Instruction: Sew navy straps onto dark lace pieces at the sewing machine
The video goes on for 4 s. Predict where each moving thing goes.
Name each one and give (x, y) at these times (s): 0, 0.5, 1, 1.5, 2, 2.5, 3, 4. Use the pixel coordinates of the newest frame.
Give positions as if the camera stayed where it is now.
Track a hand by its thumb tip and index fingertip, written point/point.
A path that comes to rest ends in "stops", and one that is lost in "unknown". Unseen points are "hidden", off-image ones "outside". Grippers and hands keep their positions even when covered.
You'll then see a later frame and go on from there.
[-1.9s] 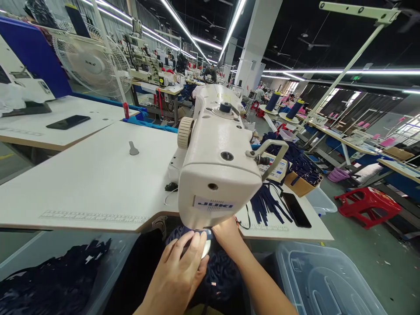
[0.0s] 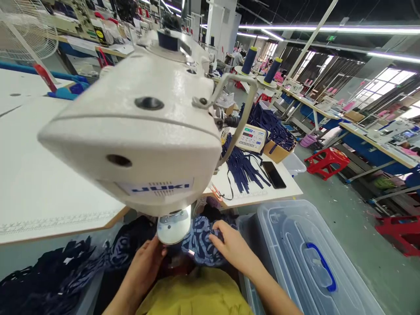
dark navy lace piece: (202, 242) (179, 271) (195, 253) (195, 251) (194, 248) (191, 249) (192, 248) (163, 260)
left hand: (161, 231)/(170, 246) (179, 274)/(176, 289) (177, 253)/(183, 231) (168, 241)/(178, 223) (171, 242)/(175, 222) (171, 242)/(173, 223) (170, 246)/(168, 222) (127, 259)/(140, 238)
right hand: (210, 239)/(210, 234) (179, 273)/(177, 258) (189, 217)/(193, 218) (190, 212)/(181, 208) (189, 210)/(177, 208) (188, 210)/(182, 215) (195, 213)/(195, 209) (174, 227)/(183, 227)

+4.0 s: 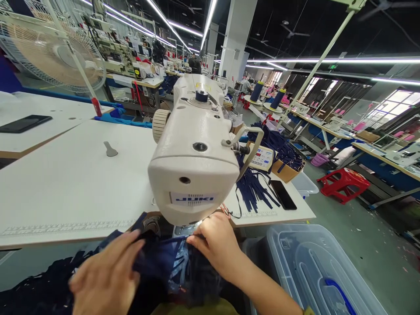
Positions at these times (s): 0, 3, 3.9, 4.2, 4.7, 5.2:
dark navy lace piece: (180, 267) (212, 254) (201, 262) (204, 258) stops
navy strap: hidden (249, 195) (212, 222) (216, 211) (206, 221) (196, 229)
left hand: (147, 265)/(161, 244) (194, 274)/(193, 237) (175, 268)/(189, 250) (180, 263)/(199, 247) (179, 273)/(198, 255) (184, 269)/(200, 250)
right hand: (188, 238)/(196, 239) (250, 200)/(247, 208) (233, 189)/(223, 216) (202, 220)/(204, 218) (199, 223)/(201, 222) (199, 224)/(200, 220)

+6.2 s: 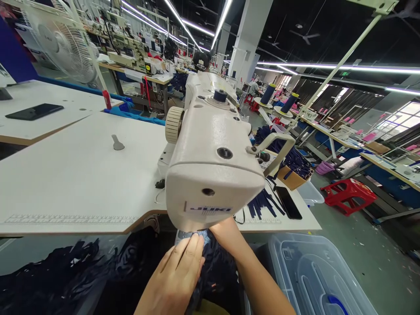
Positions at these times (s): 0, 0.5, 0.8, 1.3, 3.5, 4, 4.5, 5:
dark navy lace piece: (213, 267) (213, 266) (213, 265) (211, 267) (196, 244) (197, 260) (199, 282) (193, 294)
navy strap: hidden hidden hidden hidden hidden (222, 226) (206, 253) (191, 264)
left hand: (196, 264)/(204, 244) (196, 261)/(203, 244) (200, 257)/(204, 238) (195, 258)/(199, 236) unknown
right hand: (204, 217)/(198, 222) (203, 213)/(195, 217) (204, 214)/(192, 215) (202, 217)/(188, 215) (198, 208)/(197, 209) (290, 197)/(288, 202) (213, 255)/(207, 248) (195, 275)/(189, 272)

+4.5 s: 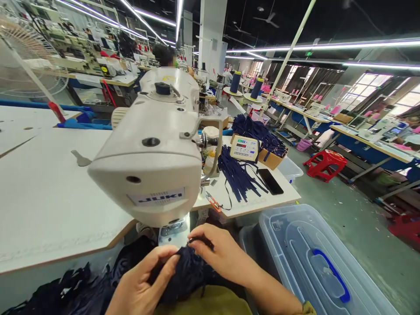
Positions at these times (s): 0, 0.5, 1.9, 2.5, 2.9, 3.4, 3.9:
dark navy lace piece: (184, 271) (180, 282) (186, 273) (183, 280) (182, 275) (185, 276) (183, 279)
navy strap: (188, 244) (175, 258) (183, 255) (200, 243) (207, 248) (211, 257) (198, 249)
left hand: (177, 263)/(175, 252) (174, 262)/(172, 260) (178, 267)/(173, 268) (191, 269)/(190, 263) (185, 267)/(184, 257) (183, 273)/(185, 252) (185, 266)/(184, 277)
right hand: (195, 244)/(189, 239) (179, 266)/(174, 265) (197, 251)/(187, 255) (198, 260)/(184, 255) (188, 260)/(190, 252) (194, 260)/(189, 267) (185, 256)/(181, 259)

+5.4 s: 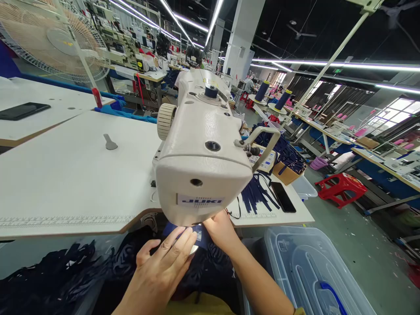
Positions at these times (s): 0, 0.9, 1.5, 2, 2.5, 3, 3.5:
dark navy lace piece: (203, 262) (195, 276) (196, 280) (189, 277) (202, 264) (205, 262) (206, 262)
navy strap: hidden (215, 242) (221, 258) (201, 237) (196, 230) hidden hidden
left hand: (185, 254)/(198, 236) (195, 259)/(194, 252) (193, 264)/(193, 255) (174, 272)/(180, 254) (182, 264)/(193, 246) (188, 255)/(196, 236) (185, 256)/(198, 239)
right hand: (202, 213)/(199, 217) (200, 254)/(201, 254) (203, 261)/(204, 267) (195, 253)/(190, 248) (202, 224)/(202, 221) (199, 206)/(193, 208) (195, 208)/(191, 209)

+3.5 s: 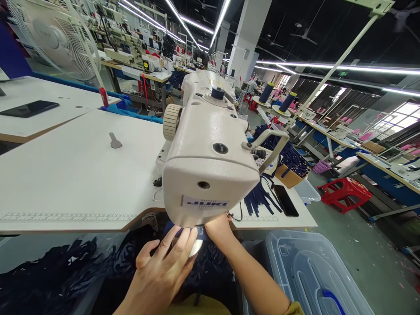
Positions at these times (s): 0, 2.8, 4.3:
left hand: (186, 257)/(199, 240) (198, 274)/(199, 263) (181, 254)/(198, 237)
right hand: (197, 209)/(193, 209) (209, 240)/(208, 249) (205, 222)/(206, 220)

